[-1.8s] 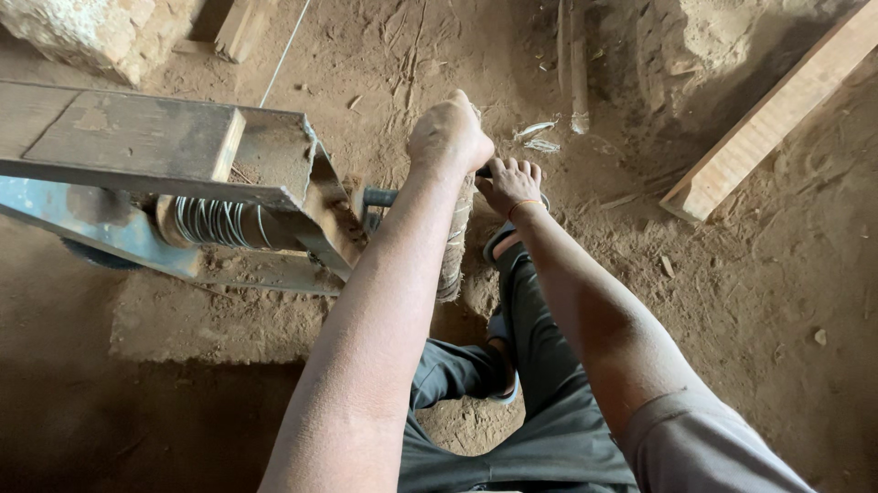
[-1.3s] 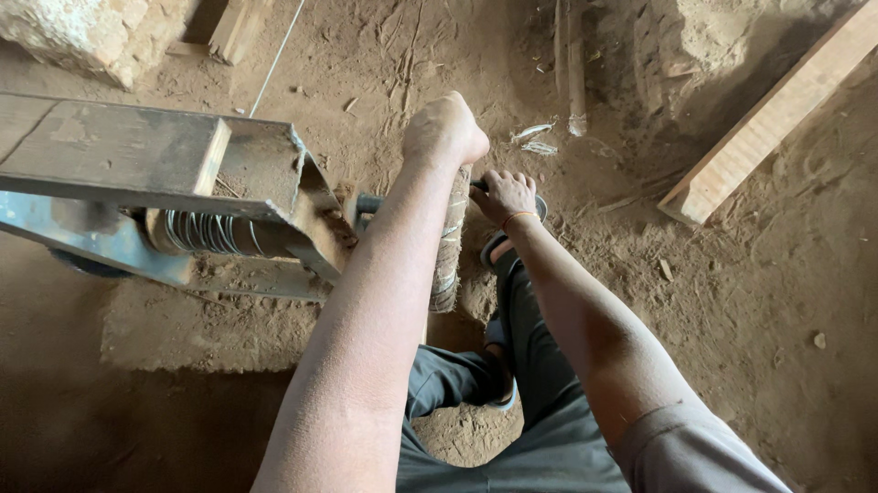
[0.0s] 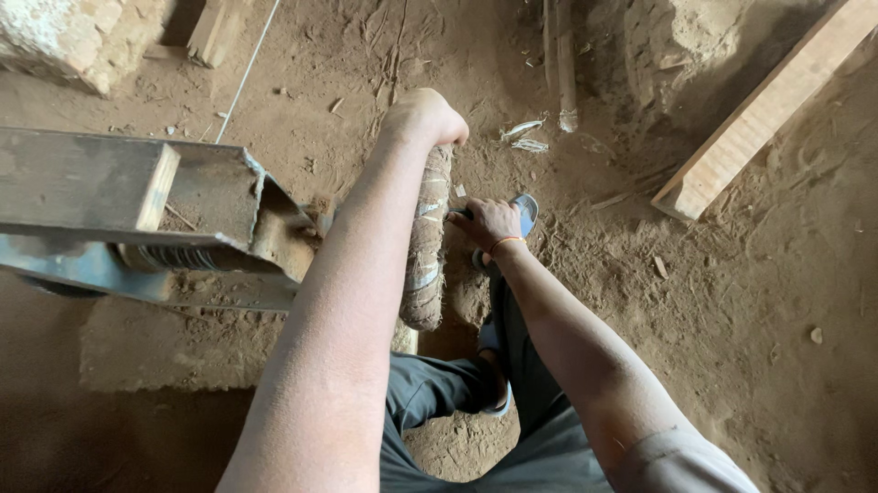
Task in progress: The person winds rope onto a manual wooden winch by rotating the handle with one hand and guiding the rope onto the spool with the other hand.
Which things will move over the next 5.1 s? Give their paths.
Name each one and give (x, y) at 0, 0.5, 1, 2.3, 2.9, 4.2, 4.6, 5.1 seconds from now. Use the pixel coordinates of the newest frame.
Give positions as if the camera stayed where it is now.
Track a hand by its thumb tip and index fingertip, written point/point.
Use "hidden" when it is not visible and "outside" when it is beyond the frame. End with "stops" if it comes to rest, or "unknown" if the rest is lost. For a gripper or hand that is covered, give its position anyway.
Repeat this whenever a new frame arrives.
rope-wrapped winch wheel with crank handle: (429, 219) (422, 220) (423, 226) (425, 225) (417, 231) (428, 234) (431, 232) (431, 228)
left hand: (455, 142)/(434, 126) (438, 217)/(410, 148) (425, 201)/(410, 130) (435, 158)/(419, 128) (425, 239)/(400, 175) (428, 182)/(413, 139) (432, 164)/(417, 144) (437, 154)/(421, 144)
right hand: (449, 216)/(470, 217) (453, 214)/(466, 209) (450, 240)/(462, 230) (442, 256)/(461, 254) (451, 259)/(458, 251) (441, 292)/(458, 282) (445, 303)/(460, 285) (442, 303)/(442, 270)

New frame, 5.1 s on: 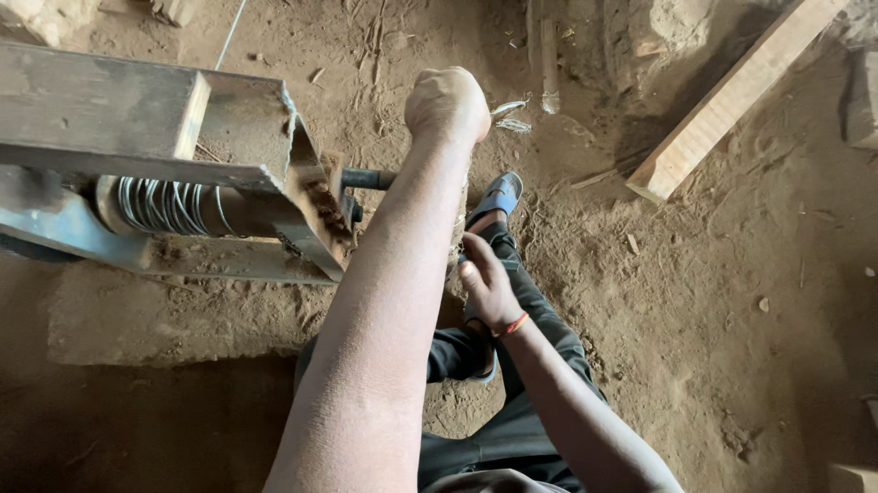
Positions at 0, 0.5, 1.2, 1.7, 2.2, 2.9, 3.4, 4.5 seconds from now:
rope-wrapped winch wheel with crank handle: (451, 189) (457, 184) (465, 183) (454, 180) (445, 183) (433, 192) stops
left hand: (463, 113)/(446, 103) (469, 116)/(455, 110) (466, 110)/(459, 111) (473, 109)/(468, 109) (465, 81)/(458, 92) (446, 289)/(412, 229) (444, 291)/(427, 248) (450, 284)/(436, 256)
right hand: (461, 264)/(456, 234) (446, 259)/(434, 240) (454, 242)/(447, 226) (416, 203)/(478, 129) (426, 169)/(473, 97) (412, 172)/(448, 90) (415, 156)/(444, 83) (420, 121)/(441, 72)

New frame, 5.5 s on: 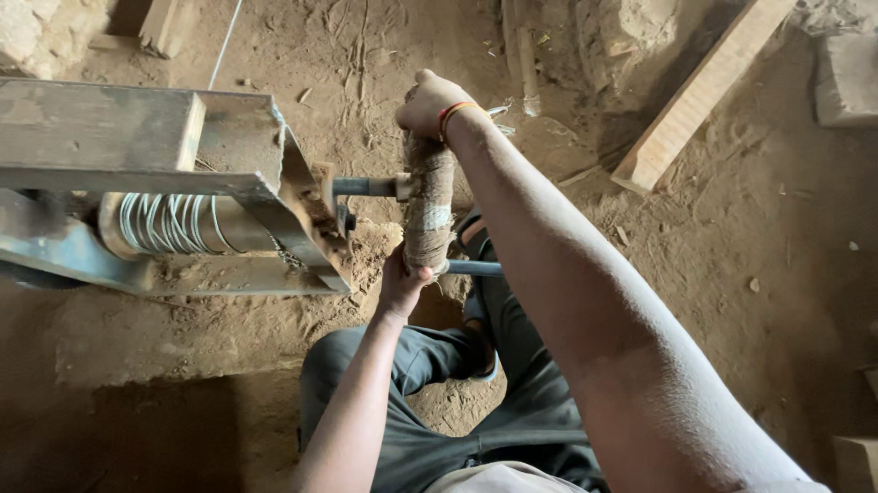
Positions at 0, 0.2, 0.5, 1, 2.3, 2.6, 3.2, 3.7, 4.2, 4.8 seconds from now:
left hand: (427, 272)/(429, 243) (426, 269)/(429, 243) (428, 260)/(435, 245) (436, 248)/(439, 242) (435, 254)/(440, 249) (432, 254)/(438, 252) (428, 250)/(433, 258) (424, 229)/(434, 242) (412, 217)/(411, 231) (412, 238)/(419, 218)
right hand: (406, 117)/(419, 86) (406, 114)/(417, 93) (408, 116)/(418, 103) (416, 118)/(421, 116) (403, 117)/(417, 123) (404, 101)/(416, 108) (403, 169)/(424, 96) (403, 147)/(422, 88) (400, 132)/(417, 85) (399, 130)/(417, 83)

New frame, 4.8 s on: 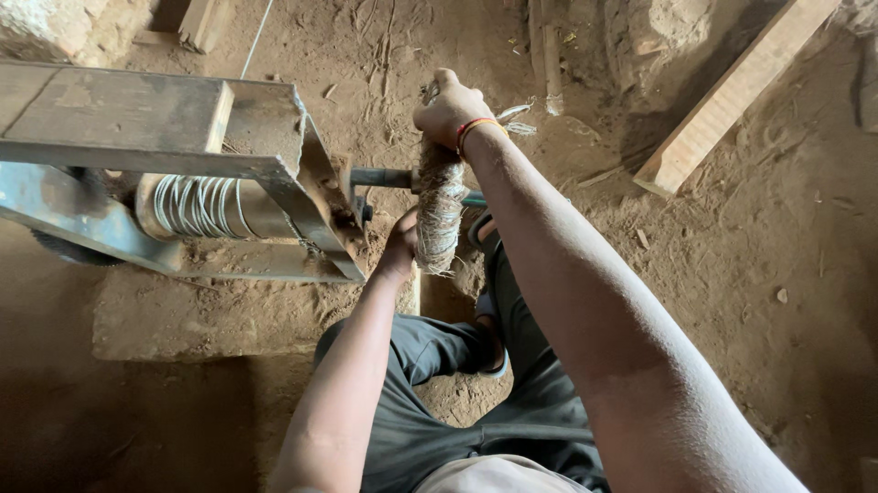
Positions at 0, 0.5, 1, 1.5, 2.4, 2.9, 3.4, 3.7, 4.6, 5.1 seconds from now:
left hand: (431, 223)/(439, 203) (423, 216)/(441, 219) (417, 244)/(431, 199) (432, 258)/(429, 210) (433, 228)/(442, 218) (433, 252)/(437, 237) (452, 274)/(442, 240) (457, 273)/(439, 239) (448, 284)/(419, 241) (446, 284)/(420, 240)
right hand: (422, 114)/(441, 69) (431, 111)/(439, 86) (431, 108)/(440, 99) (427, 99)/(433, 102) (474, 111)/(502, 117) (477, 90)/(505, 99) (481, 73)/(507, 83) (484, 65)/(509, 77) stops

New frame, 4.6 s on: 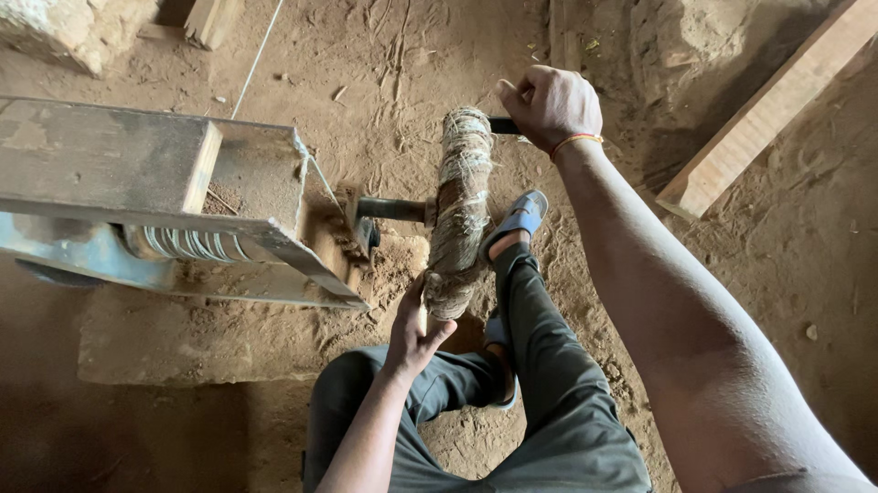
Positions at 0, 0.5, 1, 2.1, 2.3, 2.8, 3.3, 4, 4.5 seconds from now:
left hand: (453, 325)/(423, 273) (451, 327)/(425, 273) (453, 326)/(427, 257) (455, 316)/(444, 277) (460, 302)/(449, 280) (520, 212)/(450, 132) (478, 162)/(456, 122) (482, 145)/(462, 126) (486, 129)/(477, 118)
right hand: (499, 86)/(523, 102) (497, 90)/(521, 103) (491, 96)/(516, 109) (491, 138)/(506, 138) (491, 141)/(502, 145) (489, 142)/(499, 141) (493, 161)/(496, 153) (484, 178)/(495, 172) (480, 191)/(498, 183)

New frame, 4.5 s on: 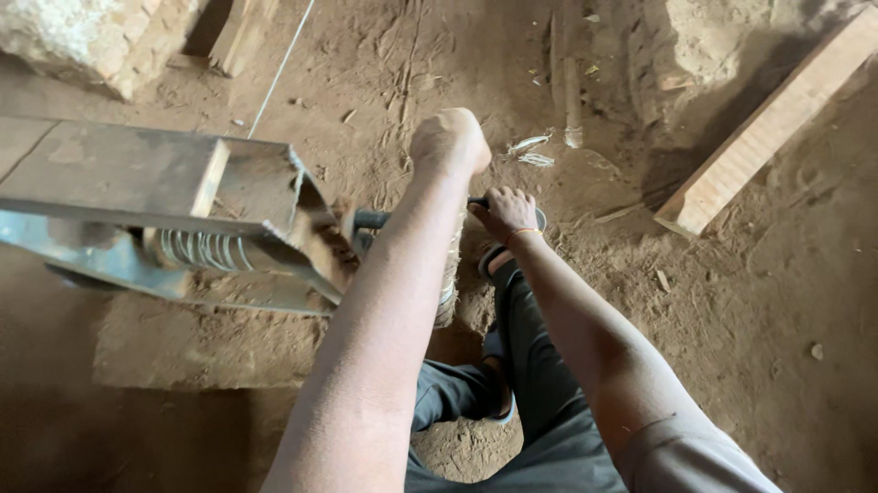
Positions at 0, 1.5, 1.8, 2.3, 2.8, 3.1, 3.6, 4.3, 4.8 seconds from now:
left hand: (468, 150)/(461, 141) (476, 145)/(453, 115) (458, 225)/(444, 160) (450, 187)/(447, 123) (457, 169)/(442, 121) (454, 167)/(438, 130) (459, 162)/(446, 140) (455, 156)/(454, 151) (451, 151)/(450, 151)
right hand: (471, 208)/(489, 200) (467, 217)/(482, 213) (463, 215)/(480, 208) (469, 234)/(481, 227) (464, 246)/(479, 242) (460, 256)/(475, 249) (462, 262)/(478, 257) (459, 276)/(476, 270) (459, 278)/(477, 277)

